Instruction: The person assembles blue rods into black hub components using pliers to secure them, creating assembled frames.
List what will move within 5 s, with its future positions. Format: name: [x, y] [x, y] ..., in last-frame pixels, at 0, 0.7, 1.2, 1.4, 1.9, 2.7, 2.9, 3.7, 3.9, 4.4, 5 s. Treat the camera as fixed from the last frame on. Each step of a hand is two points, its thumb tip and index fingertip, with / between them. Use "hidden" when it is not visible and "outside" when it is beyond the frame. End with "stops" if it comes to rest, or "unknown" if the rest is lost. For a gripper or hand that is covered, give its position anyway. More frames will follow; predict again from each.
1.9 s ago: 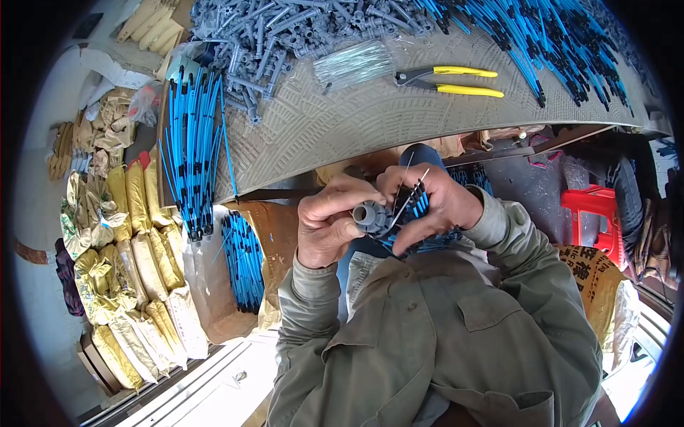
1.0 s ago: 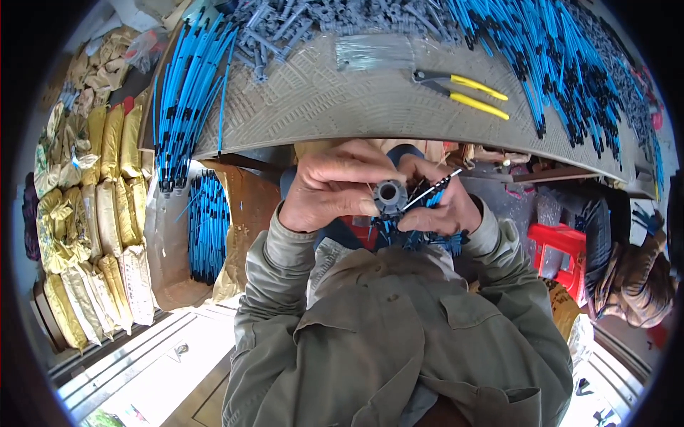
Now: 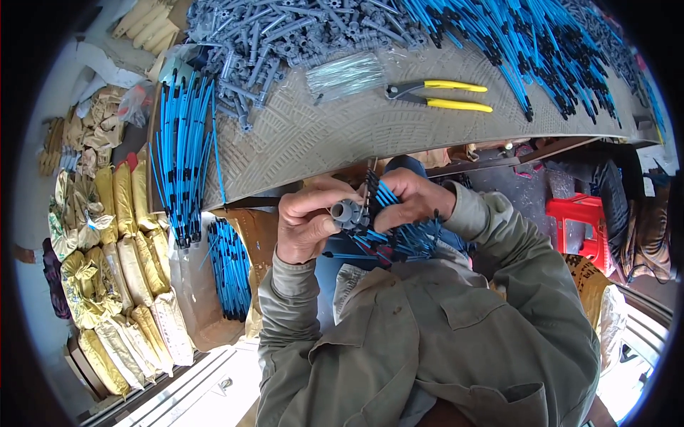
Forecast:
blue rib bundle with grey hub: [374, 217] [379, 228] [376, 228] [378, 230] [421, 210] [461, 200] [471, 201] [439, 211] [433, 212] [445, 217] [456, 202]
left hand: [339, 239]/[351, 199] [344, 247]/[356, 208] [338, 244]/[351, 208] [343, 250]/[355, 217] [331, 163]/[327, 107] [443, 271]/[448, 264] [420, 304]/[427, 293] [443, 233]/[415, 202] [443, 228]/[428, 210] [432, 257]/[431, 218] [340, 279]/[308, 232]
right hand: [379, 230]/[377, 224] [377, 243]/[366, 226] [376, 260]/[368, 226] [376, 254]/[365, 232] [421, 211]/[388, 175] [472, 150]/[464, 134] [501, 135]/[484, 119] [451, 176]/[435, 156] [429, 185]/[415, 164] [437, 189]/[425, 165] [451, 176]/[454, 160]

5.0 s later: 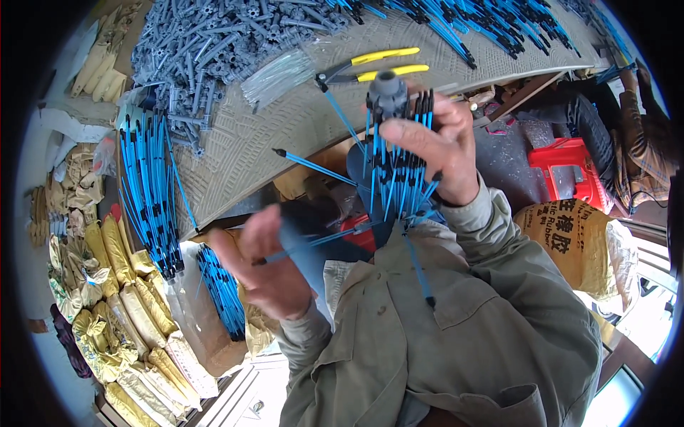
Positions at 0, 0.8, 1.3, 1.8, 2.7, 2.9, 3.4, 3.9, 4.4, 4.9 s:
blue rib bundle with grey hub: [398, 165] [354, 190] [344, 186] [324, 193] [318, 200] [313, 203] [314, 208] [302, 225] [303, 220] [301, 229]
left hand: [300, 272]/[259, 232] [335, 202]/[313, 148] [327, 204]/[301, 161] [299, 207]/[285, 171] [292, 208]/[279, 181] [290, 213]/[278, 185] [291, 226]/[275, 191] [269, 238]/[261, 206] [266, 243]/[271, 204] [263, 242]/[267, 207]
right hand: [383, 140]/[384, 124] [346, 211]/[358, 187] [337, 212]/[335, 181] [316, 225]/[321, 194] [315, 217]/[312, 192] [316, 222]/[315, 197] [311, 235]/[291, 185] [312, 242]/[316, 222] [311, 235]/[308, 218] [321, 229]/[305, 211]

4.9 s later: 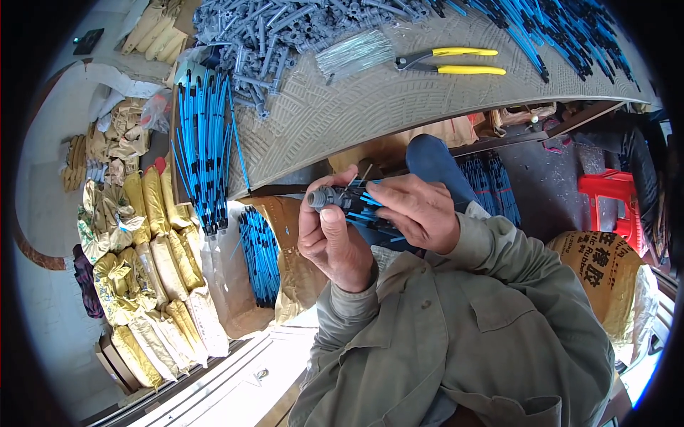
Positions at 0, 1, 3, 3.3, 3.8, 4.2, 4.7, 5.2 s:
blue rib bundle with grey hub: [366, 206] [382, 223] [339, 295] [338, 293] [299, 226] [282, 253] [283, 259] [304, 278]
yellow-handled pliers: [440, 61] [440, 61] [440, 61] [440, 61] [443, 58] [315, 173] [331, 197] [376, 236]
left hand: [328, 212]/[334, 178] [380, 249]/[362, 199] [359, 288]/[335, 289] [362, 284]/[341, 287] [319, 220]/[302, 214] [302, 243]/[280, 236] [301, 248]/[275, 239] [342, 275]/[305, 233]
right hand: [382, 209]/[372, 189] [412, 228]/[395, 216] [369, 262]/[360, 254] [373, 247]/[361, 235] [451, 78]/[457, 62] [313, 156]/[285, 148] [319, 172]/[317, 175] [399, 254]/[411, 230]

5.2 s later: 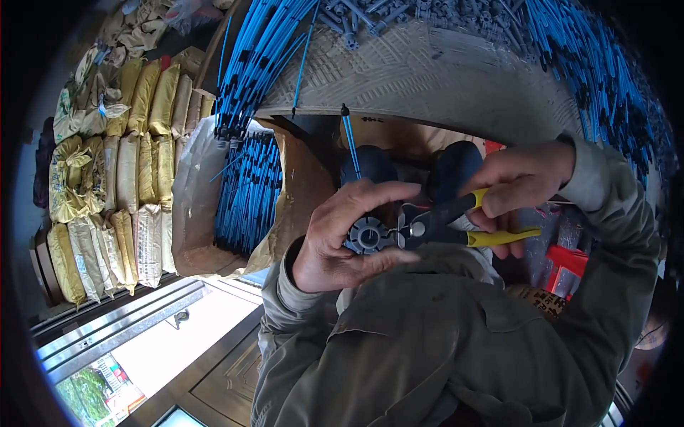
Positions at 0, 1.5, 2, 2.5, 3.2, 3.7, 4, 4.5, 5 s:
blue rib bundle with grey hub: [368, 234] [370, 202] [375, 188] [369, 181] [356, 169] [368, 190] [370, 181] [376, 186] [387, 209]
yellow-handled pliers: [465, 219] [468, 210] [465, 174] [450, 173] [416, 221] [432, 230] [411, 226] [427, 233] [460, 173]
left hand: [409, 245]/[404, 184] [404, 250]/[409, 182] [427, 238]/[408, 164] [422, 223]/[399, 158] [362, 250]/[395, 153] [349, 214]/[371, 162] [346, 208]/[372, 152] [352, 220]/[379, 161] [347, 232]/[357, 137]
right hand: [490, 244]/[491, 226] [506, 228]/[467, 197] [492, 184]/[475, 161] [465, 185]/[458, 164] [467, 248]/[440, 278] [443, 241]/[430, 271] [421, 238]/[420, 260] [434, 235]/[428, 263] [411, 195]/[411, 184]

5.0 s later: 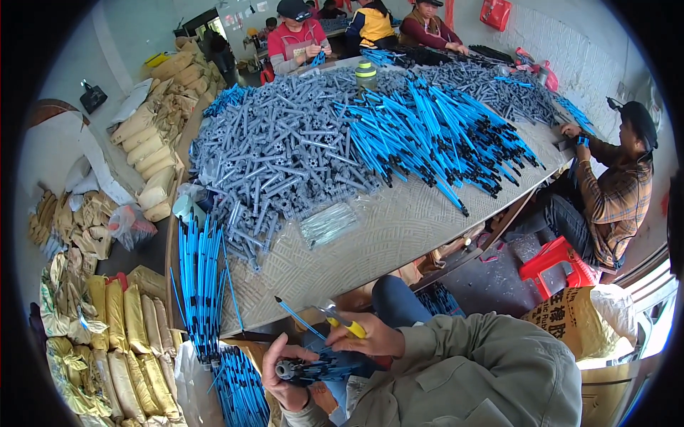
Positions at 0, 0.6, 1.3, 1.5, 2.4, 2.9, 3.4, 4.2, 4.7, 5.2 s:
blue rib bundle with grey hub: [315, 368] [306, 371] [308, 387] [309, 386] [303, 383] [302, 382] [306, 393] [303, 385] [300, 378] [292, 378]
yellow-handled pliers: [345, 325] [325, 330] [347, 340] [341, 340] [345, 332] [342, 339] [346, 360] [354, 357] [347, 339] [344, 340]
left hand: [294, 390]/[280, 335] [340, 365]/[308, 341] [330, 371]/[311, 364] [332, 373]/[313, 363] [329, 369]/[313, 363] [326, 369]/[310, 365] [350, 406]/[320, 367] [347, 403]/[324, 364] [345, 383]/[310, 352] [334, 388]/[304, 358]
right hand: [335, 350]/[333, 343] [327, 363]/[316, 344] [364, 318]/[343, 311] [357, 315]/[337, 303] [340, 312]/[336, 307] [350, 322]/[347, 313] [377, 361]/[354, 343] [404, 352]/[362, 345] [379, 326]/[358, 318] [371, 340]/[361, 323]

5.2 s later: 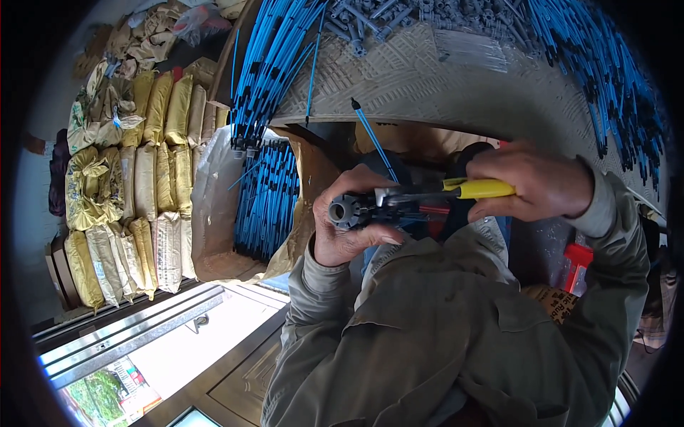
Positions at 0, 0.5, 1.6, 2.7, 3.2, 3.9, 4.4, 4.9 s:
blue rib bundle with grey hub: [355, 210] [352, 219] [399, 207] [416, 244] [393, 216] [382, 234] [383, 243] [377, 191]
yellow-handled pliers: [454, 191] [446, 206] [503, 188] [490, 86] stops
thin metal wire: hidden hidden hidden [416, 206] [387, 188] [373, 203] [382, 211] hidden
left hand: [405, 249]/[386, 187] [394, 271]/[382, 202] [417, 251]/[424, 186] [301, 196]/[327, 180] [352, 211]/[370, 192] [375, 228]/[378, 224] [376, 237]/[375, 231] [379, 195]/[370, 171]
right hand: [481, 210]/[484, 182] [475, 226]/[468, 201] [538, 207]/[516, 181] [431, 245]/[407, 215] [400, 237]/[392, 205] [385, 249]/[384, 217] [398, 250]/[395, 224] [380, 183]/[372, 150]

